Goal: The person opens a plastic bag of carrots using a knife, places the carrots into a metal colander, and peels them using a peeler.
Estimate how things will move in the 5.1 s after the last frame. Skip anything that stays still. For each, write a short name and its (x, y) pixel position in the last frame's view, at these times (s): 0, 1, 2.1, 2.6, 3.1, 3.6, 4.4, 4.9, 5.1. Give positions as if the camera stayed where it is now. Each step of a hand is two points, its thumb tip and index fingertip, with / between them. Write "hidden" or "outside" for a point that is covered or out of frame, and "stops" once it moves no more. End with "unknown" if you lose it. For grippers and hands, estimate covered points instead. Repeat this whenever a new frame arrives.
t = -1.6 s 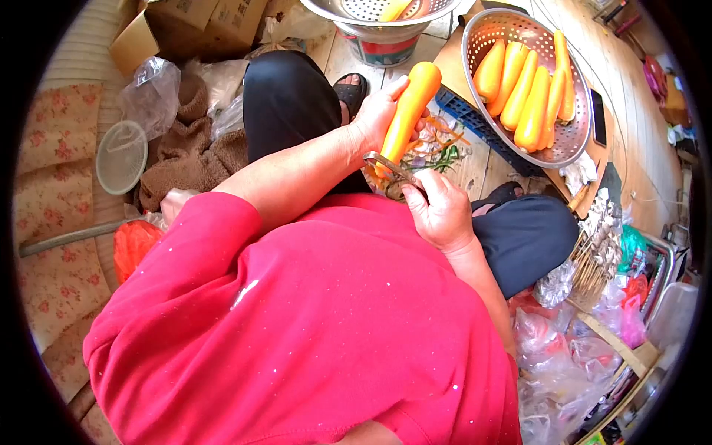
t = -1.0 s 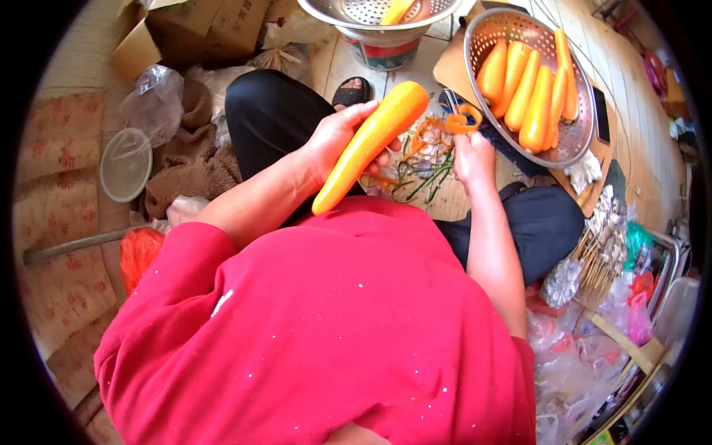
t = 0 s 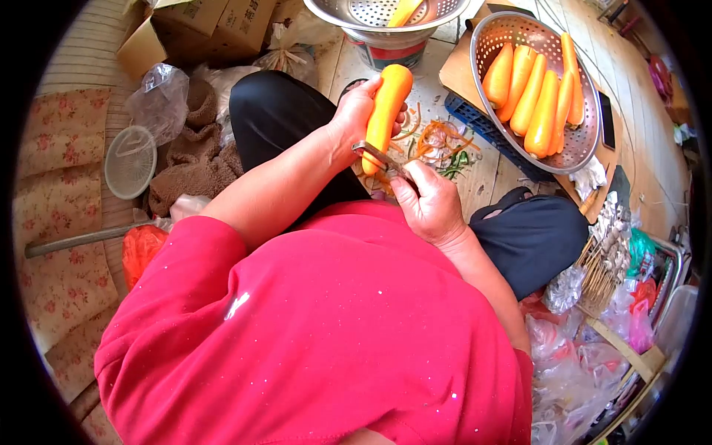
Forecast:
long orange carrot: (383, 116) (370, 151) (365, 157) (383, 146) (375, 125) (365, 149) (369, 144) (386, 144) (382, 167)
metal vegetable peeler: (386, 162) (439, 128) (455, 119) (421, 139) (388, 159) (454, 120) (441, 133) (432, 128) (455, 123)
left hand: (379, 77)/(404, 100) (390, 107)/(405, 135) (385, 108)/(404, 136) (393, 92)/(413, 120) (380, 75)/(405, 97) (382, 96)/(409, 124) (388, 88)/(412, 115) (405, 88)/(422, 114) (419, 117)/(432, 145)
right hand: (399, 174)/(410, 177) (443, 139)/(443, 147) (454, 139)/(454, 152) (426, 153)/(432, 160) (405, 173)/(415, 177) (455, 139)/(454, 142) (447, 142)/(446, 146) (431, 151)/(438, 160) (454, 142)/(456, 152)

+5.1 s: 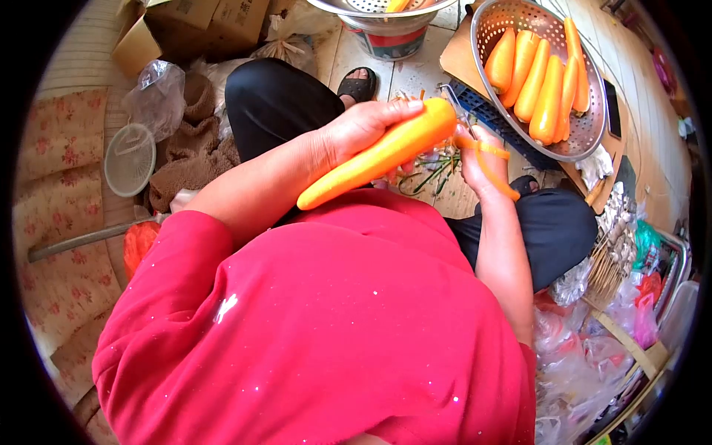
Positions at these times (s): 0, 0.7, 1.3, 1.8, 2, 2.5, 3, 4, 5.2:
long orange carrot: (380, 155) (384, 144) (364, 156) (358, 159) (361, 156) (358, 155) (373, 122) (377, 139) (364, 140)
metal vegetable peeler: (457, 108) (443, 113) (412, 126) (420, 122) (446, 127) (446, 129) (387, 148) (435, 110) (445, 113)
left hand: (418, 101)/(433, 131) (402, 78)/(423, 103) (409, 145)/(416, 103) (395, 153)/(407, 105) (394, 159)/(415, 105) (389, 147)/(416, 113) (375, 62)/(405, 85) (403, 78)/(419, 100) (391, 83)/(408, 110)
right hand: (456, 128)/(459, 139) (440, 132)/(440, 132) (425, 145)/(430, 149) (431, 141)/(439, 148) (444, 142)/(449, 150) (444, 140)/(450, 151) (398, 165)/(413, 168) (440, 130)/(446, 141) (444, 128)/(450, 138)

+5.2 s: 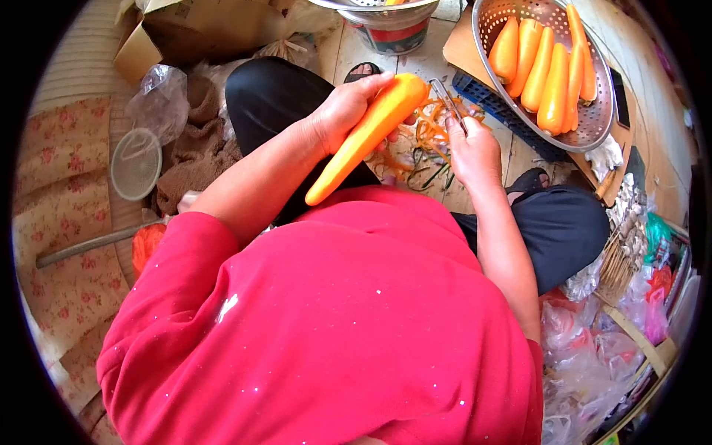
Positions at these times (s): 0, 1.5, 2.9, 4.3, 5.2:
metal vegetable peeler: (449, 105) (436, 96) (449, 108) (421, 108) (424, 101)
left hand: (392, 75)/(411, 103) (401, 81)/(415, 110) (399, 90)/(410, 118) (381, 72)/(406, 102) (390, 76)/(410, 103)
right hand: (450, 120)/(456, 131) (438, 117)/(451, 127) (450, 124)/(457, 132) (425, 127)/(435, 136) (432, 124)/(440, 125)

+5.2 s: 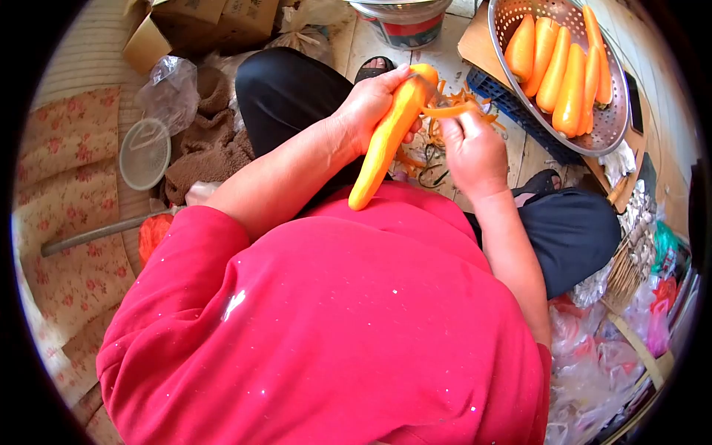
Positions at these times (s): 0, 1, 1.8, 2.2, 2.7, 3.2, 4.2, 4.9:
long orange carrot: (389, 135) (375, 128) (365, 115) (375, 118) (376, 118) (377, 117) (357, 120) outside
metal vegetable peeler: (438, 97) (451, 92) (473, 89) (463, 81) (461, 79) (467, 80) (477, 75) (442, 121)
left hand: (403, 69)/(423, 99) (409, 61)/(432, 95) (401, 44)/(441, 85) (416, 52)/(445, 83) (414, 50)/(449, 82) (418, 53)/(450, 79) (444, 68)/(449, 117) outside
right hand: (446, 121)/(454, 122) (455, 110)/(461, 120) (466, 104)/(469, 114) (463, 98)/(468, 105) (466, 96)/(468, 109) (467, 95)/(469, 106) (473, 110)/(461, 97) (445, 141)/(450, 135)

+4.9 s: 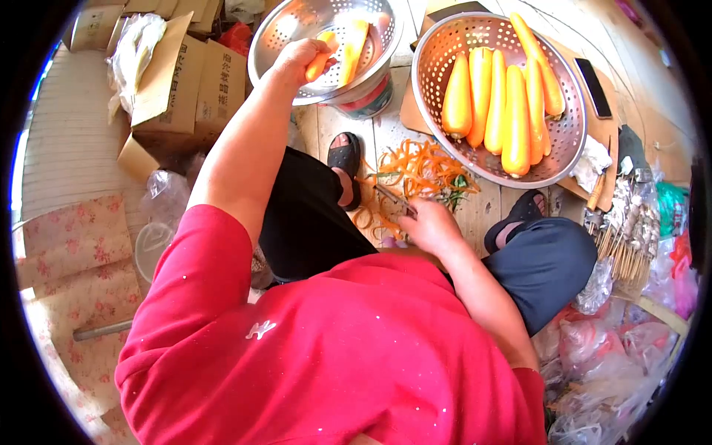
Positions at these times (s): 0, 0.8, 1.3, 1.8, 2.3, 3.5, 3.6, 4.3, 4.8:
long orange carrot: (319, 57) (334, 61) stops
short thick orange carrot: (457, 97) (458, 98) (463, 73) (386, 211) (369, 208) (359, 206) (361, 196) (360, 193) (363, 218)
metal vegetable peeler: (396, 200) (401, 207) (408, 203) (434, 181) (403, 175) (382, 206) (359, 238) (359, 233) (421, 174)
left hand: (328, 47)/(328, 48) (475, 95)/(462, 64) (477, 96)/(469, 61) (391, 236)/(394, 213) (359, 191)/(380, 207) (334, 175)/(365, 184) (335, 168)/(363, 176) (336, 163)/(365, 173) (350, 182)/(381, 196)
right hand: (401, 220)/(407, 209) (413, 225)/(418, 216) (421, 224)/(423, 217) (431, 188)/(412, 185) (394, 192)/(391, 190) (394, 220)/(402, 221) (372, 247)/(384, 246) (375, 247)/(385, 246) (425, 193)/(430, 203)

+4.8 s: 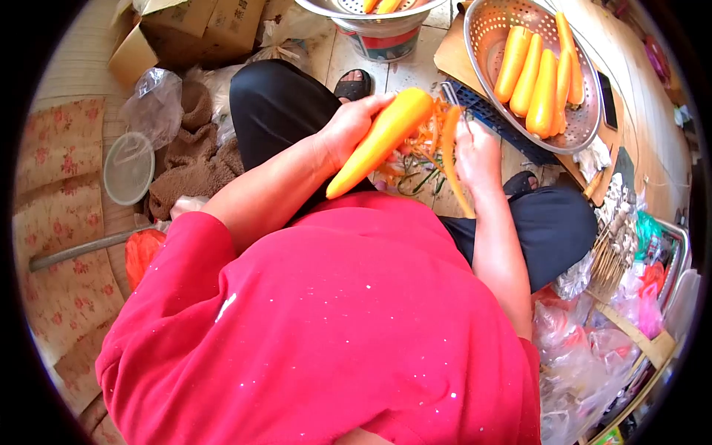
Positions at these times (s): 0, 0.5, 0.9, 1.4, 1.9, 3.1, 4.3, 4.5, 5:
short thick orange carrot: (382, 140) (384, 151) (389, 107) (384, 137) (387, 148) (399, 112) (388, 126) (392, 108) (383, 124)
metal vegetable peeler: (456, 107) (456, 112) (393, 147) (460, 104) (461, 109) (411, 135) (457, 108) (397, 151) (456, 110)
left hand: (389, 91)/(414, 116) (401, 97)/(421, 125) (381, 64)/(406, 83) (394, 86)/(419, 112) (406, 96)/(424, 124) (401, 59)/(426, 85) (397, 68)/(428, 95) (390, 58)/(416, 79) (391, 68)/(417, 92)
right hand: (458, 125)/(456, 139) (457, 127)/(456, 136) (412, 161)/(417, 164) (462, 124)/(461, 139) (461, 124)/(460, 136) (424, 150)/(436, 156) (460, 130)/(461, 139) (414, 162)/(423, 167) (458, 130)/(460, 141)

